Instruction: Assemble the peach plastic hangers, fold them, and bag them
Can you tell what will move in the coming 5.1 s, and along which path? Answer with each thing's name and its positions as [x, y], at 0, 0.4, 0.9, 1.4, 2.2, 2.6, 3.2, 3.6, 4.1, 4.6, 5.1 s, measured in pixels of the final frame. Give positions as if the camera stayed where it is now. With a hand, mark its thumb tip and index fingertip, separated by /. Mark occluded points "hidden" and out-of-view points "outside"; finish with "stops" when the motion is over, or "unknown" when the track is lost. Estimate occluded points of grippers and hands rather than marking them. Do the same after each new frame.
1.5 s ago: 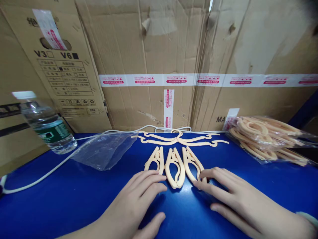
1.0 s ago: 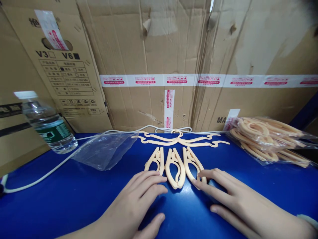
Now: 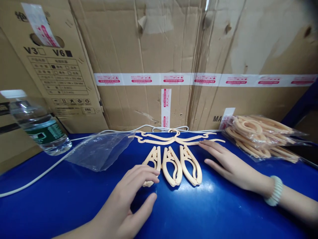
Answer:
peach plastic folding hanger: [176, 140] [181, 142] [195, 126] [175, 156] [175, 156] [180, 165] [177, 191] [174, 190] [180, 185] [180, 189] [208, 167]
left hand: [151, 191]/[159, 184] [152, 195]/[159, 189] [146, 176]/[150, 161] [151, 185]/[157, 160] [148, 170]/[147, 159] [152, 172]/[145, 154] [162, 186]/[158, 169] [159, 191]/[156, 189] [161, 219]/[170, 188] [163, 220]/[174, 181] outside/[177, 194]
right hand: [206, 160]/[198, 145] [207, 154]/[201, 150] [219, 148]/[220, 149] [215, 175]/[204, 166] [218, 168]/[210, 152] [218, 163]/[208, 155] [203, 200]/[197, 195] [211, 228]/[191, 191] [211, 223]/[192, 191] [214, 235]/[192, 198] [218, 175]/[203, 154]

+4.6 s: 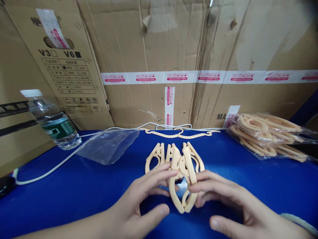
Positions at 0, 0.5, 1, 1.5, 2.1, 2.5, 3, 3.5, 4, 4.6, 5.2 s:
peach plastic folding hanger: [171, 153] [171, 153] [171, 153] [172, 162] [172, 161] [170, 159] stops
peach plastic folding hanger: [197, 159] [197, 159] [197, 159] [190, 161] [189, 159] stops
peach plastic folding hanger: [182, 180] [210, 161] [210, 161] [207, 158] stops
left hand: [166, 208]/[177, 173] [168, 226]/[179, 185] [163, 217]/[181, 195] [165, 220]/[174, 179] [165, 215]/[171, 177] [163, 200]/[170, 173] [158, 207]/[173, 191] [162, 213]/[176, 187] [161, 213]/[179, 202] [167, 213]/[182, 206] [165, 214]/[181, 208]
right hand: [214, 223]/[194, 190] [219, 169]/[205, 149] [215, 178]/[203, 155] [217, 201]/[200, 166] [211, 200]/[194, 168] [208, 197]/[193, 167] [215, 199]/[193, 179] [215, 201]/[194, 188] stops

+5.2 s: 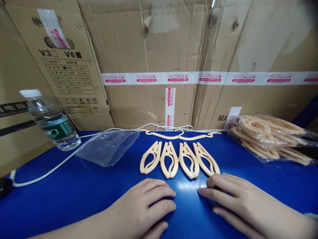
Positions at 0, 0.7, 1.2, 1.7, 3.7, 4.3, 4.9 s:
peach plastic folding hanger: [179, 137] [179, 137] [179, 137] [202, 132] [176, 153] [185, 194] [179, 193]
left hand: [166, 219]/[182, 213] [162, 224]/[180, 215] [162, 228]/[179, 221] [158, 220]/[179, 208] [152, 166]/[151, 162] [164, 179]/[160, 174] [165, 189]/[159, 186]
right hand: [216, 207]/[193, 191] [223, 167]/[219, 170] [212, 137]/[204, 136] [217, 132]/[220, 136] [227, 174]/[213, 157] [211, 177]/[205, 158] outside/[194, 199]

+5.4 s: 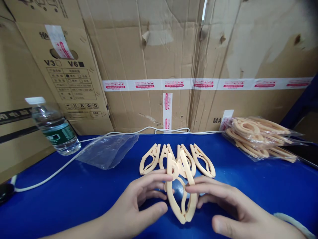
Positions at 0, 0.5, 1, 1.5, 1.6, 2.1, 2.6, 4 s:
peach plastic folding hanger: [150, 159] [150, 159] [150, 159] [150, 159] [150, 159] [151, 159] [153, 140] [153, 142]
peach plastic folding hanger: [165, 155] [165, 155] [165, 155] [165, 155] [165, 155] [169, 161] [167, 141] [167, 142]
peach plastic folding hanger: [188, 158] [188, 158] [188, 158] [188, 158] [188, 158] [187, 163] [180, 141] [180, 142]
peach plastic folding hanger: [203, 161] [203, 161] [203, 161] [203, 161] [203, 161] [202, 159] [192, 138] [192, 140]
peach plastic folding hanger: [181, 187] [181, 191] [204, 162] [220, 162] [221, 163] [220, 159] [205, 139] [206, 141]
left hand: [169, 208]/[175, 180] [169, 205]/[175, 183] [166, 220]/[175, 194] [161, 218]/[173, 199] [160, 217]/[173, 201] [168, 213]/[171, 175] [170, 166]/[169, 146] [134, 152]/[137, 139]
right hand: [213, 225]/[192, 191] [208, 219]/[189, 199] [217, 171]/[205, 164] [221, 162]/[225, 165] [223, 164]/[225, 164] [205, 193]/[191, 164] [185, 153]/[180, 140] [199, 166]/[190, 156]

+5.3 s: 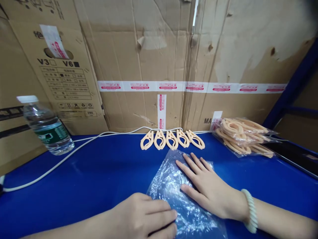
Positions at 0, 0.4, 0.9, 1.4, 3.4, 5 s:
peach plastic folding hanger: [183, 139] [183, 139] [183, 139] [183, 139] [183, 139] [193, 145]
peach plastic folding hanger: [195, 139] [195, 139] [195, 139] [196, 140] hidden [180, 167]
clear plastic bag: [183, 196] [189, 200] [189, 201] [187, 194] [174, 181] [177, 191]
left hand: [173, 234]/[180, 234] [169, 216]/[180, 215] [168, 216]/[180, 218] [172, 222]/[177, 227] [161, 205]/[177, 186] [164, 209]/[178, 202]
right hand: [182, 185]/[177, 159] [183, 197]/[170, 167] [183, 176]/[184, 180] [208, 145]/[190, 141] unknown

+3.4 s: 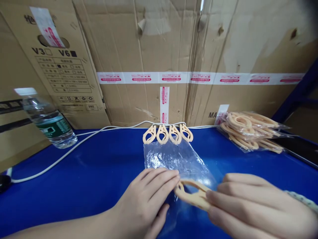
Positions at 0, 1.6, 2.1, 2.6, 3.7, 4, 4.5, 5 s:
peach plastic folding hanger: [175, 134] [175, 134] [175, 134] [175, 134] [174, 135] [179, 135] [217, 146] [202, 151]
peach plastic folding hanger: [186, 133] [197, 139] [227, 155] [188, 196] [152, 162] stops
clear plastic bag: [179, 176] [183, 185] [182, 187] [181, 186] [181, 187] [181, 185] [181, 189] [177, 188]
left hand: [165, 199]/[181, 180] [168, 204]/[182, 197] [167, 205]/[182, 195] [168, 207]/[183, 191] [169, 208]/[183, 198] [169, 207]/[183, 197] [159, 204]/[182, 192] [160, 201]/[180, 182]

